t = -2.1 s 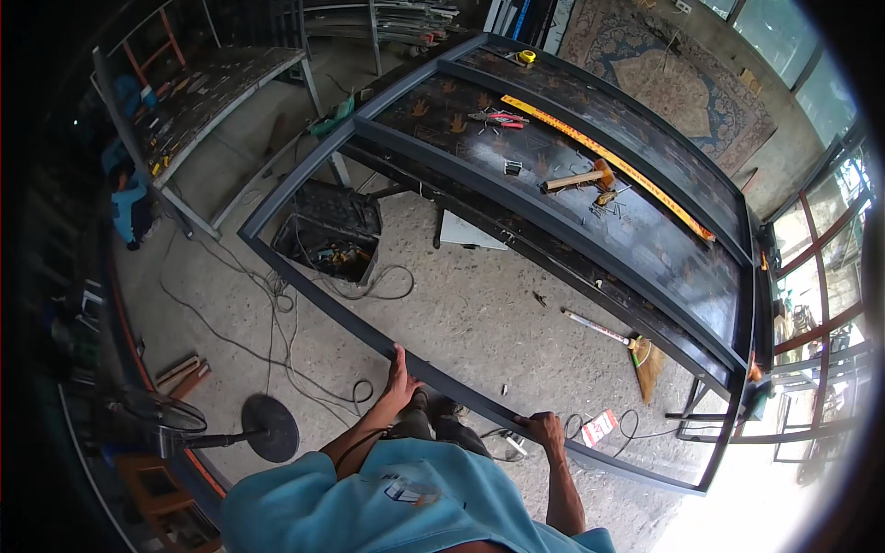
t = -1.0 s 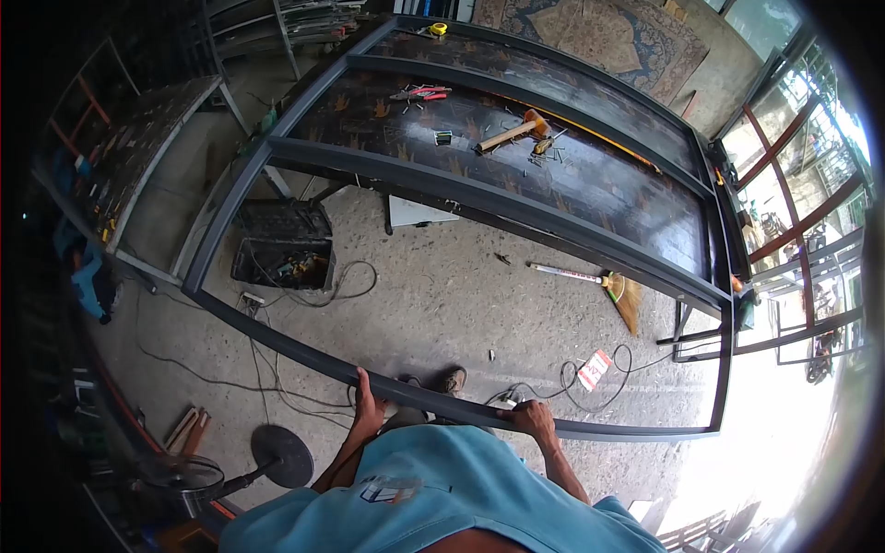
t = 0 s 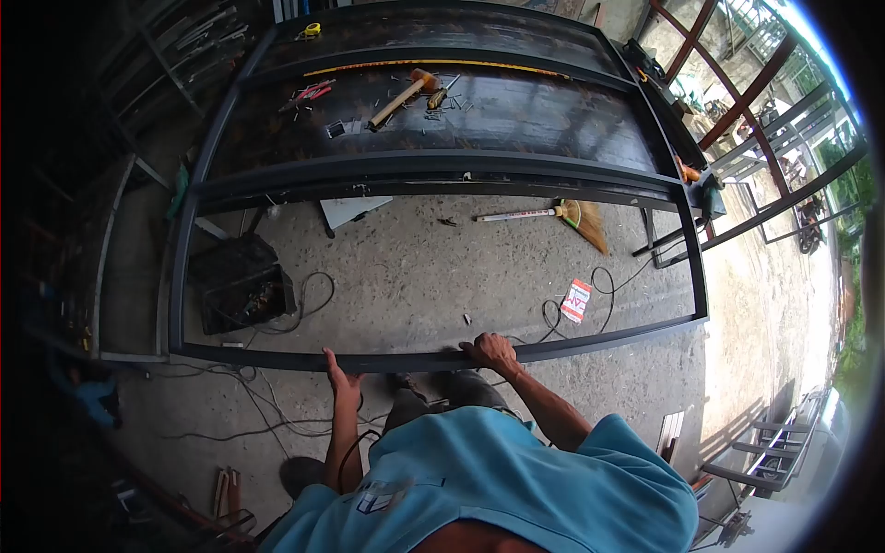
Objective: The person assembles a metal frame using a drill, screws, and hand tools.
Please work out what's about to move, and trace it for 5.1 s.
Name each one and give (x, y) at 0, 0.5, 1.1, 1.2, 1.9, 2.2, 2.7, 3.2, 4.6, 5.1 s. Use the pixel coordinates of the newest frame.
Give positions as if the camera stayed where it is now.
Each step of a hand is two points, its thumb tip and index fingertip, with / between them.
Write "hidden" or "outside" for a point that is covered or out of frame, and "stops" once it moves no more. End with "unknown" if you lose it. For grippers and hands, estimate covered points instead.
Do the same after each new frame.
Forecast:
large dark gray metal frame: (442, 169) (395, 172) (430, 257) stops
green corded electric drill: (177, 191) (177, 191) (177, 191) (177, 191) (177, 191) (177, 191) (177, 191) (181, 188) (174, 210) (210, 286)
left hand: (322, 351)/(336, 350) (328, 351)/(338, 352) (425, 395)/(424, 396) (429, 402)/(428, 405) (400, 373)/(397, 381) (397, 345)/(397, 354) (395, 334)/(402, 336) (177, 170)/(172, 178) (161, 196)/(160, 211) (188, 278)/(194, 288)
right hand: (461, 348)/(480, 355) (444, 362)/(442, 355) (444, 361)/(444, 356) (447, 358)/(445, 352) (412, 301)/(405, 296) (405, 279)/(403, 274) (395, 290)/(391, 286) (347, 264)/(347, 260) (230, 259)/(232, 257) (211, 277)/(212, 268)

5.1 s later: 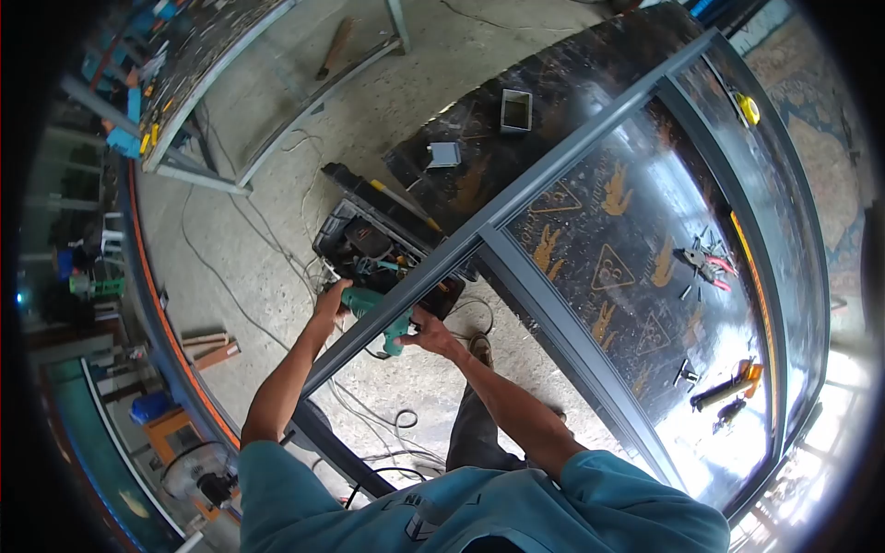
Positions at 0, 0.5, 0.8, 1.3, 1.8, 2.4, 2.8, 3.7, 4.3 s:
large dark gray metal frame: (588, 353) (588, 353) (588, 353) (588, 353) (588, 353) (588, 353) (605, 455) (579, 420) (566, 402)
green corded electric drill: (376, 312) (481, 350) (569, 430) (717, 517) (725, 496) stops
small gray square metal bracket: (442, 155) (442, 155) (440, 154) (631, 283) (615, 289) stops
left hand: (349, 280)/(349, 293) (379, 177)/(369, 167) (445, 165)/(450, 134) (625, 289)/(641, 262) (682, 345)/(696, 308) (762, 312)/(780, 280) (756, 295)/(768, 270) (754, 296)/(768, 271) (694, 412)/(705, 396)
right hand: (394, 343)/(399, 304) (480, 378)/(481, 375) (581, 462)/(580, 440) (697, 530)/(699, 517) (719, 495)/(720, 489) (773, 426)/(786, 420) (768, 404)/(786, 386) (768, 404)/(785, 390) (710, 496)/(714, 504)

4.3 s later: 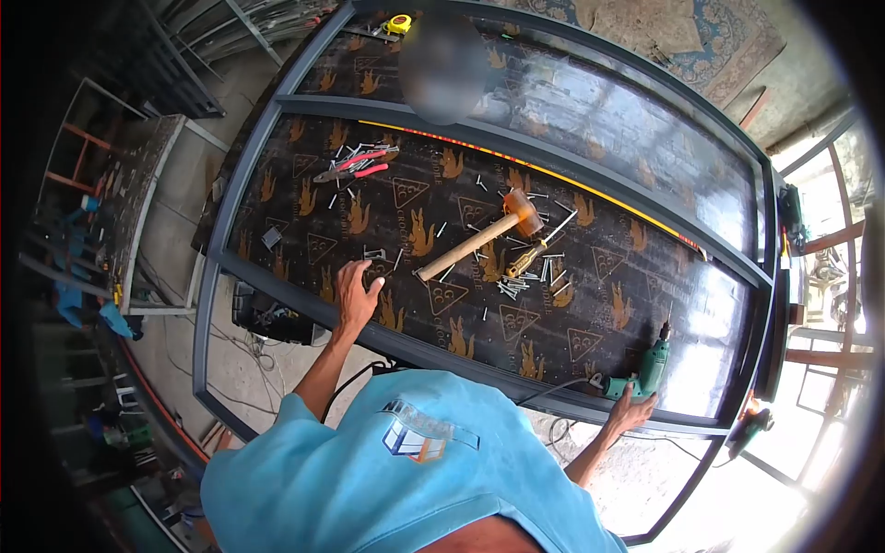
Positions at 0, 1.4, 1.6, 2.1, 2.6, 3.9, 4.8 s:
green corded electric drill: (649, 369) (572, 341) stops
small dark channel bracket with screws: (373, 256) (373, 256) (366, 261) (340, 218) (364, 256) (305, 252) (363, 229)
left hand: (381, 280)/(370, 260) (351, 262)/(358, 236) (362, 271)/(368, 248) (322, 213)/(343, 208) (358, 250)/(380, 237) (303, 274)/(299, 242) (361, 241)/(361, 214)
right hand: (628, 380)/(656, 387) (453, 306)/(485, 293) (409, 324)/(438, 314) (338, 236)/(353, 225) (357, 277)/(365, 270) (321, 263)/(326, 256) (386, 303)/(394, 292)

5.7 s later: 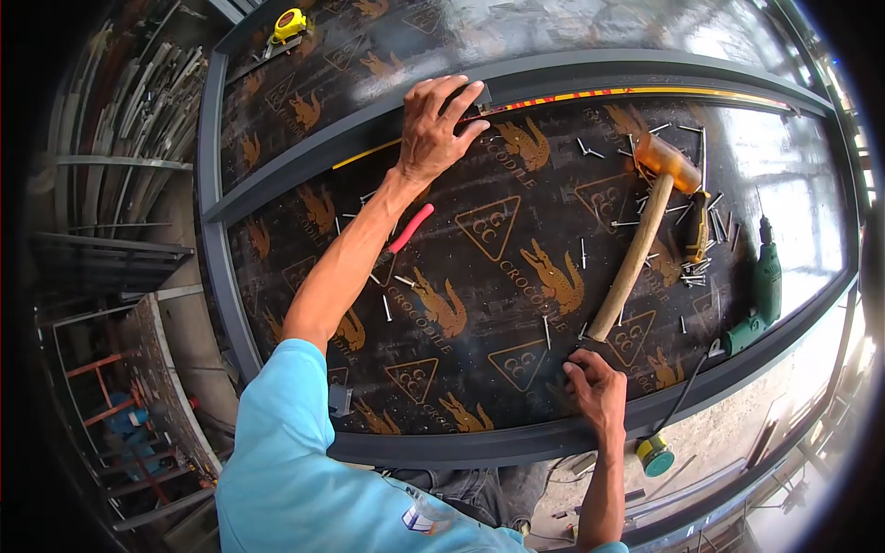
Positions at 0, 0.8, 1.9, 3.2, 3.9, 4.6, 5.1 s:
green corded electric drill: (763, 293) (763, 293) (759, 286) (536, 245) stops
right hand: (570, 368)/(573, 358) (592, 366)/(595, 357) (769, 313)/(760, 307) (511, 292)/(517, 249) unknown

